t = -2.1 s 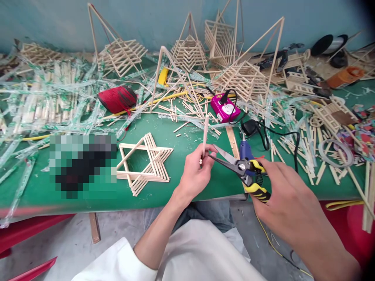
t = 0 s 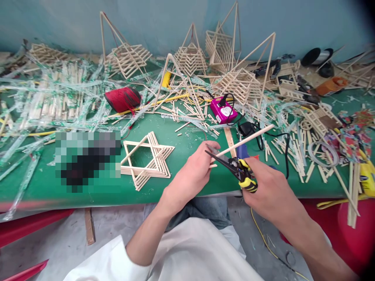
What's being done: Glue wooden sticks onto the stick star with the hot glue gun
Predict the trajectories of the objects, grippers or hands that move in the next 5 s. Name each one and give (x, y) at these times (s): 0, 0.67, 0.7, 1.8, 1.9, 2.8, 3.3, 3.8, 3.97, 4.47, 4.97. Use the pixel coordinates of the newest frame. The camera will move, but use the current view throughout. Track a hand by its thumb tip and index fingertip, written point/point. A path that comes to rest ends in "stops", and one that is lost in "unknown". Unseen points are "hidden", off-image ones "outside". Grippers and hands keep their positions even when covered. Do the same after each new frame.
yellow and black snips: (239, 169) (207, 151) (207, 151) (211, 146) (209, 148) (208, 138) (199, 138) stops
wooden stick: (241, 142) (206, 124) (206, 124) (201, 121) (200, 121) (170, 124) (190, 168) (197, 166) (199, 165) (200, 162) (179, 182)
left hand: (211, 162)/(222, 155) (172, 148)/(179, 147) (173, 147)/(179, 147) (164, 144)/(176, 146) (162, 145)/(173, 147) (176, 132)/(179, 138) (201, 159)/(199, 158) (203, 169)/(204, 169) (206, 168)/(209, 167) (202, 166)/(204, 170) (168, 186)/(176, 188)
right hand: (249, 179)/(242, 173) (199, 163)/(205, 164) (200, 162)/(205, 164) (202, 155)/(206, 159) (202, 155)/(206, 159) (205, 148)/(217, 138) (209, 145)/(211, 133) (196, 172)/(193, 171) (200, 164)/(196, 168) (199, 163)/(198, 166) (215, 176)/(212, 176)

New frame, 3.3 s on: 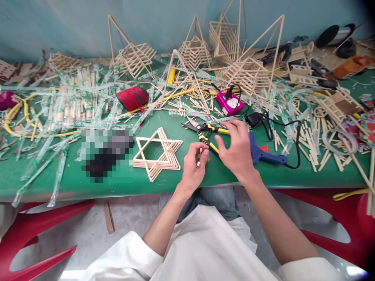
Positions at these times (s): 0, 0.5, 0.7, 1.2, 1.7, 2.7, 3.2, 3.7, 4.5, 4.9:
blue hot glue gun: (260, 153) (260, 153) (260, 153) (260, 153) (260, 153) (274, 144) (261, 139) (253, 138) stops
wooden stick star: (157, 154) (157, 154) (157, 154) (157, 154) (157, 154) (184, 156) stops
wooden stick: (199, 158) (205, 157) (207, 156) (208, 153) (189, 171) (158, 158) (150, 143) (156, 141) (175, 148) (177, 145)
left hand: (209, 149)/(207, 149) (211, 160)/(212, 160) (214, 159)/(217, 157) (210, 157)/(212, 161) (179, 175)/(187, 177) (161, 158)/(165, 163) (145, 148)/(150, 145) (152, 144)/(160, 135) (162, 154)/(162, 150) (165, 152)/(165, 150)
right hand: (216, 136)/(218, 125) (205, 162)/(202, 161) (208, 154)/(205, 158) (208, 153)/(206, 156) (224, 165)/(221, 165) (278, 154)/(277, 144) (263, 152)/(270, 137) unknown

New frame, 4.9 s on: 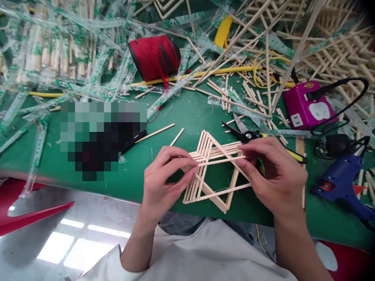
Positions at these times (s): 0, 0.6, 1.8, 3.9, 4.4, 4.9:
blue hot glue gun: (342, 183) (342, 183) (342, 183) hidden (269, 186) (262, 182)
wooden stick: (218, 162) (217, 157) (217, 160) (172, 139) (185, 137) (187, 138)
left hand: (194, 166)/(199, 166) (194, 166)/(198, 164) (194, 165)/(198, 164) (160, 145)/(159, 144) (174, 151)/(183, 150) (176, 156)/(186, 154)

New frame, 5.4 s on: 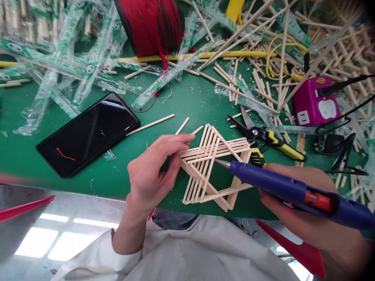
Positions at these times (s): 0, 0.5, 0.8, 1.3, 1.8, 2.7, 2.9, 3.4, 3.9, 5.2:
blue hot glue gun: (292, 191) (290, 188) (288, 188) (289, 187) (289, 185) (323, 189) (324, 189) (318, 184) (320, 185) (335, 187)

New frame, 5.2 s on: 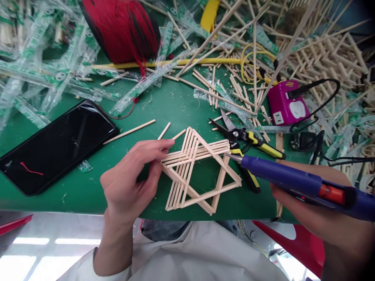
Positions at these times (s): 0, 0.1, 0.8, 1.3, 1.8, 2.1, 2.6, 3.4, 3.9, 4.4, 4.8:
blue hot glue gun: (305, 183) (319, 189) (311, 175) stops
wooden stick: (176, 137) (170, 136) (160, 139) (210, 175) (203, 168) (202, 165) (203, 162) stops
left hand: (160, 158)/(171, 159) (158, 156)/(167, 158) (147, 156)/(138, 160) (184, 170)/(180, 174) (181, 174)/(180, 172) (179, 169)/(178, 169) (179, 166)/(179, 169) (180, 167)/(179, 162) (182, 166)/(181, 167) stops
right hand: (269, 184)/(295, 200) (280, 184)/(298, 192) unknown

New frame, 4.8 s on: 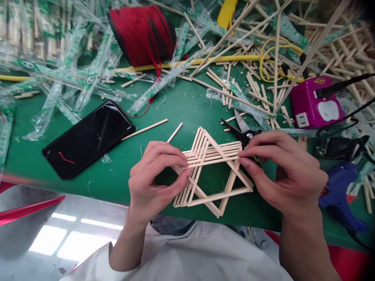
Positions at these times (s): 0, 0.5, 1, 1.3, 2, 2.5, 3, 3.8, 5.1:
wooden stick star: (210, 171) (210, 171) (210, 171) (210, 171) (210, 171) (210, 171) (209, 175) (212, 186) (212, 186)
wooden stick: (213, 162) (213, 161) (213, 161) (213, 162) (213, 161) (210, 161) (197, 170) (198, 216) hidden
wooden stick: (174, 133) (174, 133) (174, 133) (174, 133) (174, 133) (169, 141) (162, 131) (202, 181) hidden
left hand: (190, 166)/(190, 167) (192, 164)/(191, 167) (189, 165)/(190, 166) (190, 165)/(190, 166) (188, 164)/(190, 165) (162, 158)/(163, 156) (155, 153)/(160, 148) (162, 221)/(176, 226) unknown
right hand: (242, 159)/(239, 156) (238, 161)/(238, 155) (240, 161)/(241, 155) (239, 160)/(240, 156) (239, 160)/(241, 156) (260, 164)/(263, 155) (214, 221)/(223, 224) (249, 261)/(288, 264) (333, 205)/(343, 180)

